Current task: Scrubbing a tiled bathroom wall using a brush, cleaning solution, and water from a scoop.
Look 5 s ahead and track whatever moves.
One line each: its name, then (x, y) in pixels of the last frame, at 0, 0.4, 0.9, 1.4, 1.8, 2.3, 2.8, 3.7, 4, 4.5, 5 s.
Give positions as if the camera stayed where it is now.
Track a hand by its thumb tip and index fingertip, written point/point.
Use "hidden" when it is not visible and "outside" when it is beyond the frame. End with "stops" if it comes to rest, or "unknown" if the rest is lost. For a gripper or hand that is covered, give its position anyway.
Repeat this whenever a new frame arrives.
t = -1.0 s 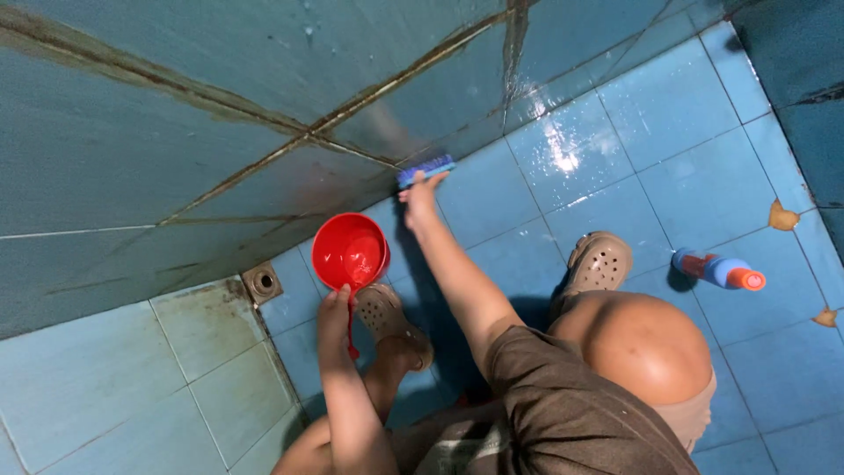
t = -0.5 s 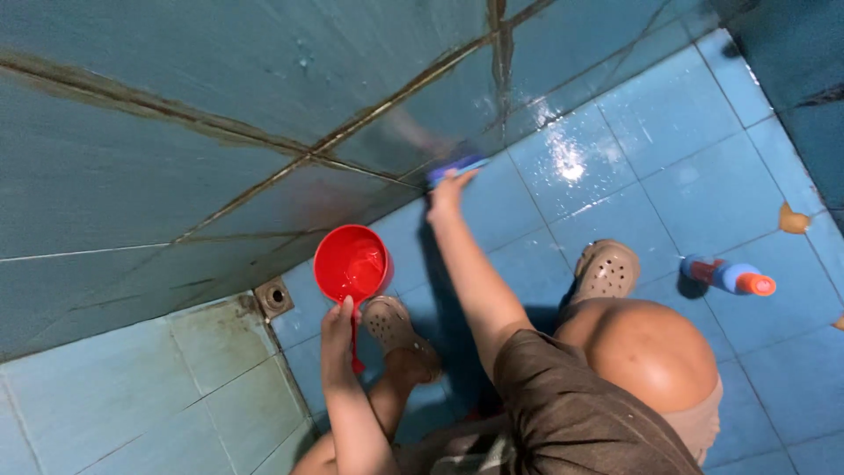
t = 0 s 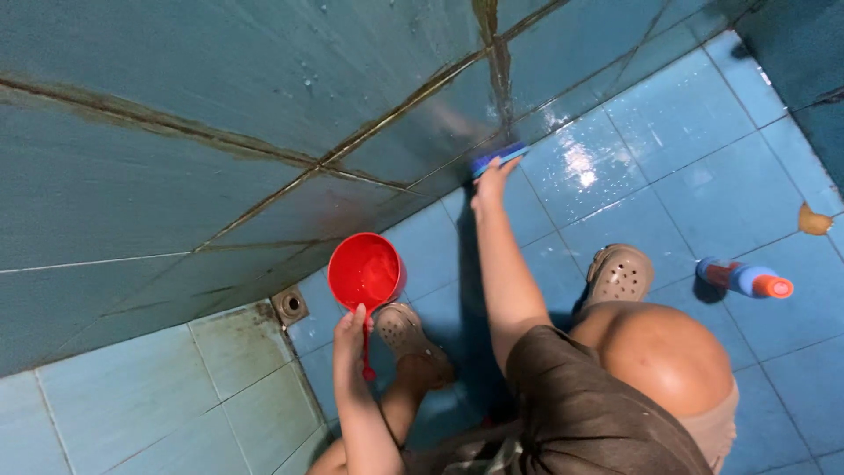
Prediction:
blue scrub brush: (500, 158) (456, 181) (475, 169) (490, 156) (459, 179) (469, 169) (469, 175) (471, 163) (527, 122) (573, 75) (569, 55)
red plastic water scoop: (365, 274) (367, 272) (371, 265) (370, 265) (378, 259) (375, 261) (381, 258) (386, 264) (379, 277) (378, 278) (385, 267)
left hand: (359, 304)/(367, 316) (361, 302)/(368, 315) (365, 297)/(373, 310) (364, 298)/(374, 307) (371, 289)/(380, 300) (368, 291)/(375, 301) (373, 287)/(381, 299) (380, 294)/(388, 306) (377, 305)/(385, 314) (379, 310)/(389, 317) (385, 298)/(396, 306)
right hand: (489, 158)/(513, 157) (463, 173)/(467, 172) (479, 170)/(474, 174) (504, 148)/(492, 154) (470, 168)/(492, 165) (465, 170)/(489, 167) (472, 167)/(498, 165) (464, 167)/(497, 159) (515, 127)/(544, 123) (560, 87)/(594, 79) (557, 58)/(600, 50)

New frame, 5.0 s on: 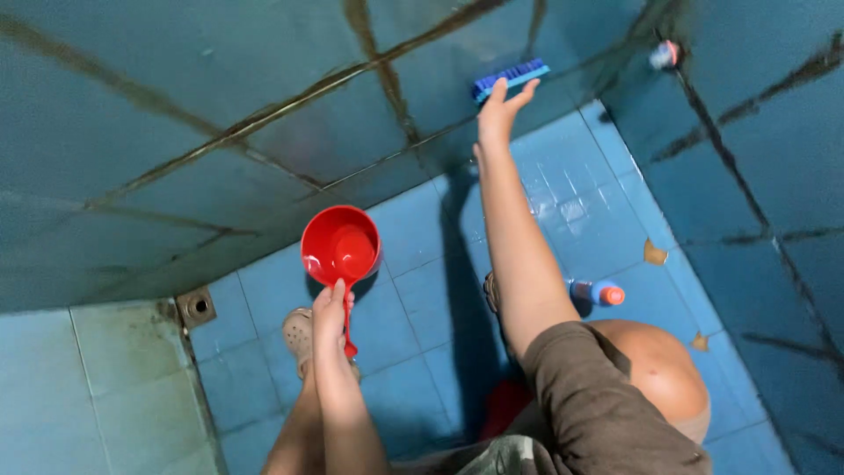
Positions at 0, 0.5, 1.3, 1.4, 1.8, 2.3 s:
blue scrub brush: (510, 79) (484, 80) (469, 106) (493, 75) (501, 91) (522, 84)
right hand: (501, 79)/(534, 80) (470, 88)/(509, 82) (455, 104)/(495, 97) (474, 84)/(516, 77) (487, 96)/(528, 89) (514, 83)/(555, 75)

